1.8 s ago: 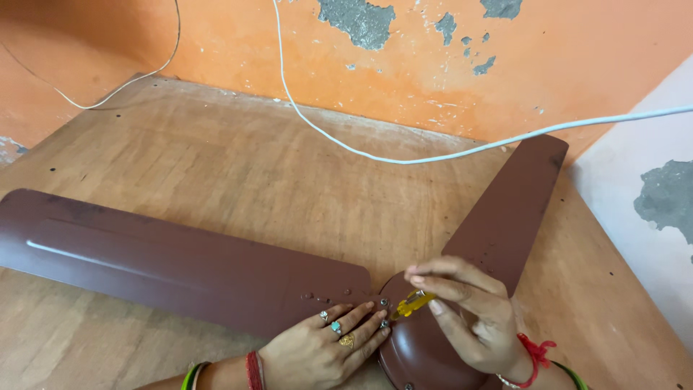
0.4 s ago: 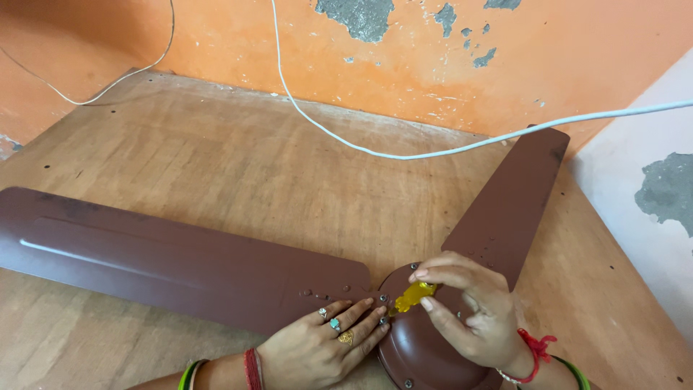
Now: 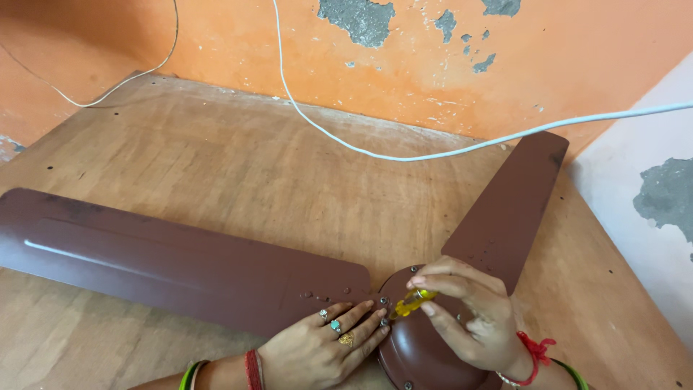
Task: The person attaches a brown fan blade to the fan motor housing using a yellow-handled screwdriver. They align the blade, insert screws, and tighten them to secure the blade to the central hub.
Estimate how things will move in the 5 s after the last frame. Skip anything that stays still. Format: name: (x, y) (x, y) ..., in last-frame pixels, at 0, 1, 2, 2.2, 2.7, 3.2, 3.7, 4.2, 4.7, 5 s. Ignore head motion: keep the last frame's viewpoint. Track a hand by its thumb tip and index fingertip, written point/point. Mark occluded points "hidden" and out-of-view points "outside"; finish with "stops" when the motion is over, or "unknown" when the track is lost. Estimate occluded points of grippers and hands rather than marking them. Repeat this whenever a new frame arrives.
left hand: (354, 358)/(381, 325) (353, 357)/(380, 321) (355, 354)/(385, 320) (357, 354)/(385, 320) (365, 368)/(390, 319) stops
right hand: (424, 306)/(418, 281) (409, 310)/(409, 284) (425, 297)/(416, 281) (414, 307)/(418, 282) (427, 310)/(410, 286) (428, 301)/(414, 278) (416, 312)/(414, 285) (412, 312)/(409, 289) (419, 306)/(412, 282) (409, 313)/(403, 279)

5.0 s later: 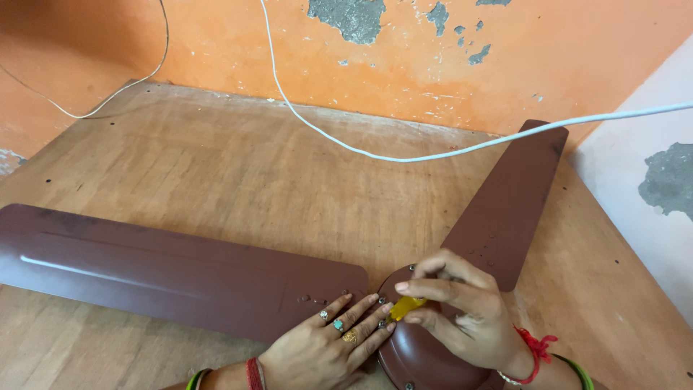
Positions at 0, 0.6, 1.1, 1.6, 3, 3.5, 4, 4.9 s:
right hand: (407, 316)/(399, 282) (420, 300)/(408, 282) (421, 305)/(405, 280) (414, 306)/(407, 282) (413, 301)/(400, 290) (413, 312)/(404, 290) (420, 306)/(404, 294) (415, 316)/(405, 294)

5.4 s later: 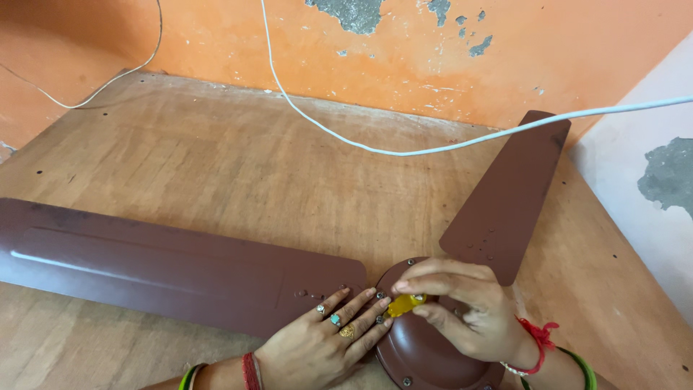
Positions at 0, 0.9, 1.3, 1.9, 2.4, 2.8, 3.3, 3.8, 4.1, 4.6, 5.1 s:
right hand: (415, 308)/(404, 285) (423, 302)/(405, 295) (422, 315)/(403, 294) (425, 293)/(403, 286) (422, 295)/(403, 285) (422, 298)/(403, 290) (423, 297)/(402, 283) (420, 305)/(411, 288) (431, 298)/(407, 284) (434, 294)/(405, 287) (428, 292)/(404, 281)

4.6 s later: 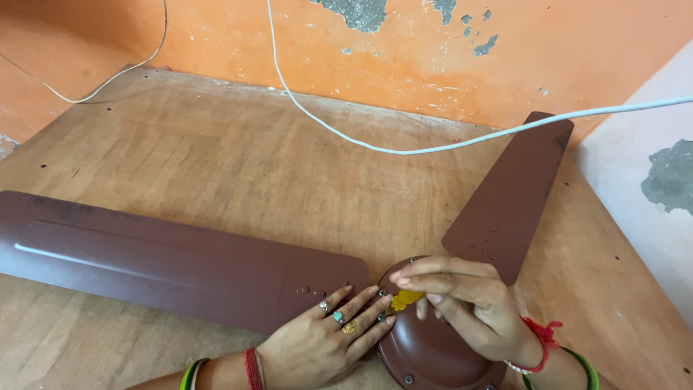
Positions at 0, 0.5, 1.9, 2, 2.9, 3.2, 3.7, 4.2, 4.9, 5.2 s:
right hand: (436, 292)/(407, 285) (431, 290)/(407, 278) (423, 307)/(410, 291) (433, 301)/(411, 289) (423, 317)/(412, 301) (424, 308)/(407, 299) (421, 307)/(404, 298) (425, 302)/(401, 286) (417, 303)/(404, 281) (430, 299)/(408, 288)

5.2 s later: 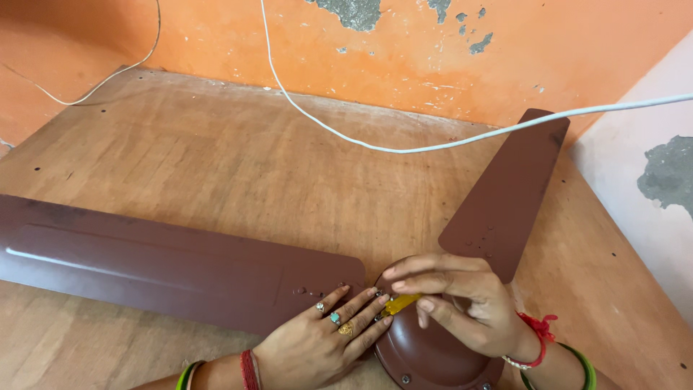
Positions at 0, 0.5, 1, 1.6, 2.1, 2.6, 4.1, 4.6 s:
left hand: (358, 356)/(385, 316) (358, 357)/(385, 314) (361, 358)/(385, 315) (358, 356)/(385, 315) (357, 355)/(385, 316) (359, 358)/(386, 315) (358, 356)/(388, 316) (353, 357)/(356, 330)
right hand: (427, 300)/(406, 289) (425, 300)/(405, 282) (424, 313)/(403, 304) (412, 302)/(391, 284) (416, 306)/(404, 288) (424, 301)/(398, 282) (409, 309)/(406, 286) (410, 298)/(391, 279)

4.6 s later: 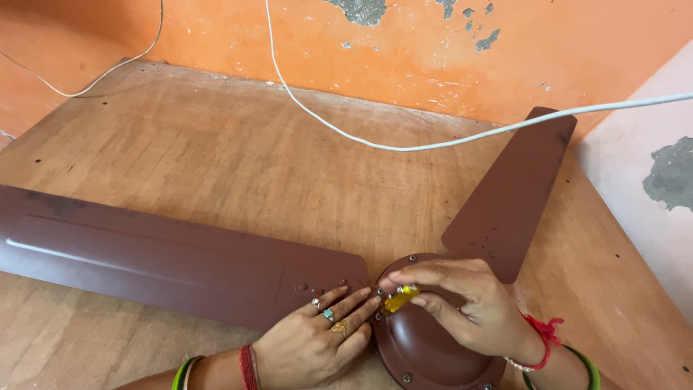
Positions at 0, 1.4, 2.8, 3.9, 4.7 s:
yellow-handled screwdriver: (400, 298) (412, 293) (404, 291) (406, 281) (399, 287)
left hand: (353, 352)/(356, 326) (349, 349)/(355, 324) (350, 346)/(352, 325) (352, 350)/(357, 326) (370, 323)/(384, 294)
right hand: (412, 295)/(392, 275) (405, 304)/(412, 272) (412, 293)/(393, 267) (417, 280)/(397, 246) (408, 283)/(385, 257)

